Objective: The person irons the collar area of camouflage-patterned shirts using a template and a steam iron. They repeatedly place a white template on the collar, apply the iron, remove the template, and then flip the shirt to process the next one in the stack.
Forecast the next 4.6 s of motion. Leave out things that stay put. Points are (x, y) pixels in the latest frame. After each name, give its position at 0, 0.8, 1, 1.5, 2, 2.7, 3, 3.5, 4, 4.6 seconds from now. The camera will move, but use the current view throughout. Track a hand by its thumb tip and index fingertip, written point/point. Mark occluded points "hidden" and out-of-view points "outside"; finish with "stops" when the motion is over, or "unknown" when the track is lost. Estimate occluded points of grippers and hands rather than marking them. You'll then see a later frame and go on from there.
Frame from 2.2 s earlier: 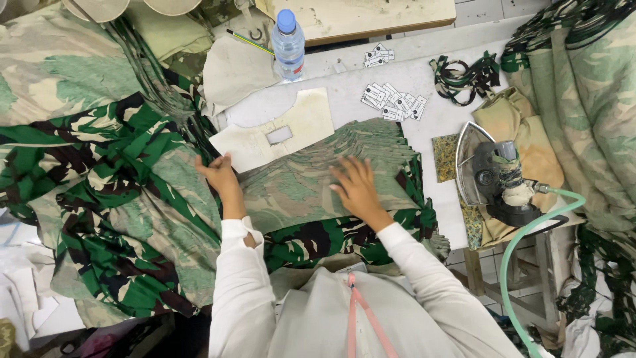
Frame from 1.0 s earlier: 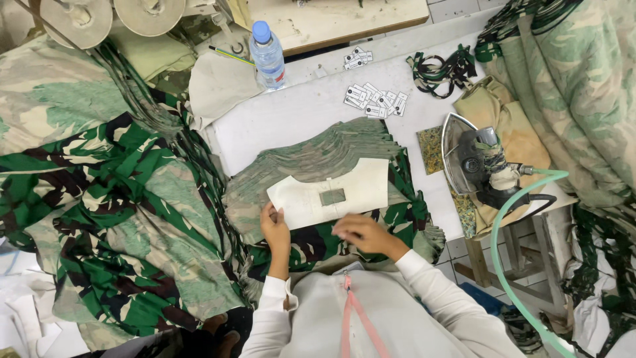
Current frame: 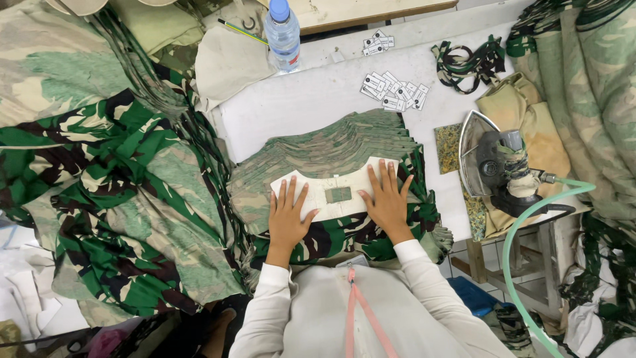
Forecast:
right hand: (358, 191)/(368, 167) (402, 173)/(409, 171) (417, 160)/(421, 165) (359, 192)/(361, 173) (358, 189)/(365, 167) (358, 188)/(366, 168) (358, 190)/(366, 167) (357, 192)/(364, 169) (364, 187)/(369, 171) (365, 187)/(371, 171)

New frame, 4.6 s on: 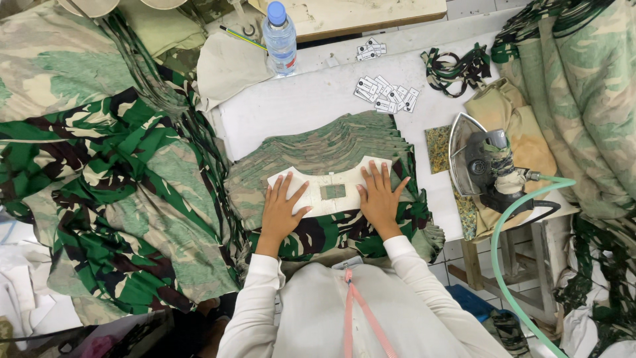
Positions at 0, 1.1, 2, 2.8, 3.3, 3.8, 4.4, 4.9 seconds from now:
white collar template with window: (332, 191) (330, 191) (332, 191) (333, 192) (333, 191) (311, 197) (327, 191) (260, 137)
steam iron with green hose: (485, 165) (485, 165) (485, 165) (485, 165) (407, 173) (361, 188) (365, 175) (484, 156)
small white printed label: hidden (393, 99) (352, 155) (334, 192) stops
left hand: (312, 207)/(308, 182) (311, 207)/(306, 183) (311, 208)/(315, 187) (313, 210)/(325, 194) (312, 209)/(324, 193) (312, 210)/(318, 194) (282, 201)/(254, 186) (221, 168)/(194, 165)
right hand: (356, 184)/(362, 169) (390, 104)/(394, 95) (353, 153)/(352, 151) (445, 146)/(480, 124) (416, 174)/(426, 154) (342, 195)/(347, 175) (349, 165)/(365, 157) (471, 137)/(499, 115)

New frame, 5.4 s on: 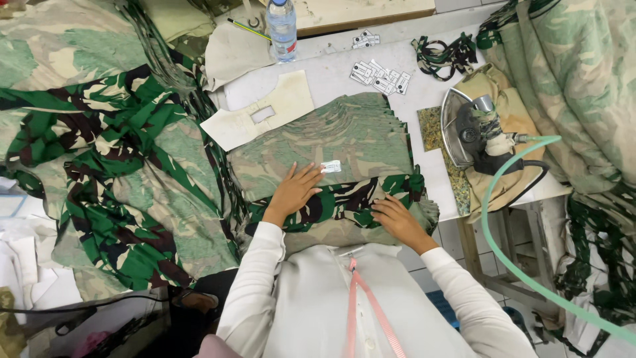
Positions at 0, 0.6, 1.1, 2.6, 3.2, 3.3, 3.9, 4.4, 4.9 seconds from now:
white collar template with window: (261, 115) (261, 115) (261, 115) (288, 102) (325, 169) stops
camouflage shirt panel: (338, 205) (346, 206) (333, 197) (327, 165) stops
left hand: (322, 190)/(325, 175) (358, 216)/(341, 197) (253, 211)/(266, 199) (257, 120)/(260, 106) (279, 178)/(264, 168) (286, 168)/(270, 147) (310, 176)/(298, 153) stops
right hand: (374, 219)/(371, 214) (374, 193)/(380, 192) (411, 190)/(412, 184) (342, 220)/(344, 220) (344, 161)/(352, 140) (345, 160)/(351, 139) (347, 159)/(358, 141) stops

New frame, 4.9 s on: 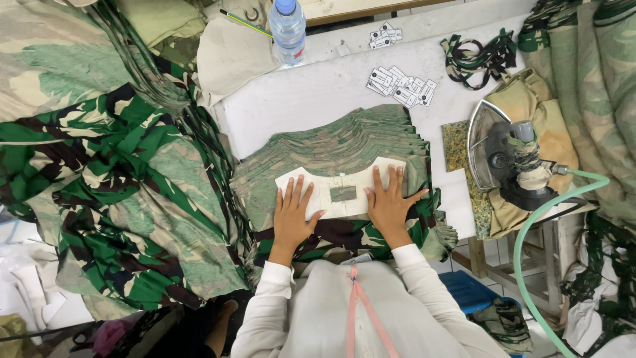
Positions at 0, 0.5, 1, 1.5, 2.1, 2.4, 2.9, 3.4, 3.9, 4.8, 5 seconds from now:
white collar template with window: (342, 194) (343, 193) (343, 194) (342, 192) (340, 193) (342, 191) (344, 192) (340, 192) (313, 192) (299, 144) (286, 129)
steam iron with green hose: (505, 157) (505, 157) (505, 157) (505, 157) (505, 157) (505, 157) (507, 155) (382, 178) (348, 190) (493, 151) (494, 148)
small white printed label: hidden hidden hidden (424, 93) (339, 193) stops
left hand: (326, 212)/(313, 184) (327, 213)/(314, 184) (327, 213)/(324, 188) (325, 212)/(322, 187) (327, 216)/(333, 196) (327, 215)/(334, 197) (324, 213)/(336, 196) (327, 216)/(335, 197) (306, 203)/(294, 199) (250, 171)/(230, 164) (256, 168)/(235, 159)
right hand: (366, 188)/(374, 167) (368, 186)/(375, 166) (404, 136)/(409, 127) (432, 90)/(434, 76) (344, 192)/(348, 192) (349, 192)/(356, 193) (507, 149)/(543, 130) (390, 195)/(384, 168) (324, 194)/(336, 175) (499, 131)/(522, 127) (504, 131)/(541, 117)

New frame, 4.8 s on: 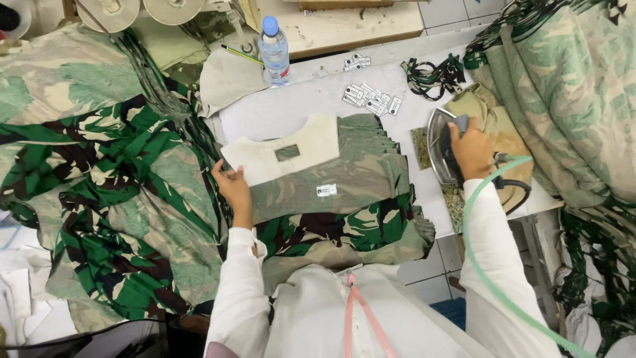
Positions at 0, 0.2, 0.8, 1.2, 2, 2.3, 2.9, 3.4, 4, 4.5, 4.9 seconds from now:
white collar template with window: (285, 153) (273, 139) (273, 136) (273, 136) (273, 136) (273, 136) (273, 136) (273, 136) (268, 141) (311, 187) (314, 187)
camouflage shirt panel: (331, 230) (331, 230) (324, 228) (327, 235) (338, 227) (333, 202) (316, 183) stops
left hand: (240, 170)/(222, 163) (245, 166)/(227, 155) (299, 243)/(301, 245) (293, 253)/(291, 246) (325, 225)/(327, 217) (273, 219)/(272, 215) (320, 195)/(317, 177) (233, 157)/(212, 150) (252, 146)/(239, 136) (283, 191)/(266, 171) (294, 195)/(286, 174)
right hand: (451, 125)/(470, 122) (452, 121)/(480, 108) (376, 231)/(376, 232) (377, 258)/(375, 254) (359, 226)/(363, 220) (398, 182)/(390, 176) (332, 168)/(325, 155) (347, 152)/(348, 150) (349, 149)/(357, 136) (337, 179)/(338, 159) (337, 173)/(340, 156)

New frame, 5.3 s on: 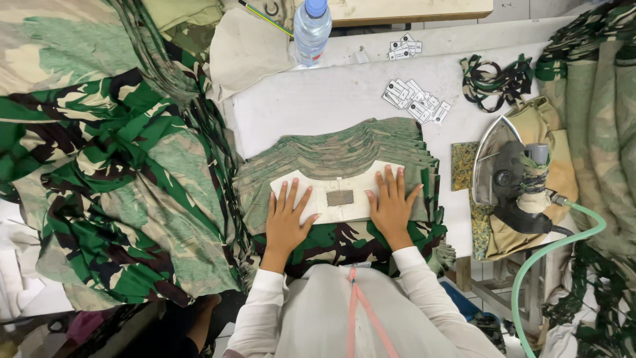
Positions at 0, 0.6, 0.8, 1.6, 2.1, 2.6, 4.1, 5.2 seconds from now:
white collar template with window: (339, 198) (340, 199) (339, 199) (338, 196) (338, 194) (340, 195) (340, 197) (321, 200)
steam iron with green hose: (509, 178) (509, 178) (509, 178) (509, 178) (509, 178) (509, 178) (509, 178) (367, 208)
small white printed label: hidden hidden hidden hidden hidden (438, 105) (342, 202) hidden
left hand: (319, 215)/(312, 187) (319, 214)/(312, 188) (318, 214)/(311, 188) (323, 219)/(317, 190) (322, 222)/(316, 193) (323, 221)/(318, 193) (324, 224)/(334, 204) (319, 221)/(311, 197)
right hand: (366, 191)/(377, 172) (368, 190)/(378, 172) (369, 191)/(377, 172) (369, 191)/(378, 174) (369, 193)/(379, 176) (438, 112)/(451, 96) (460, 166)/(505, 145) (345, 216)/(353, 195)

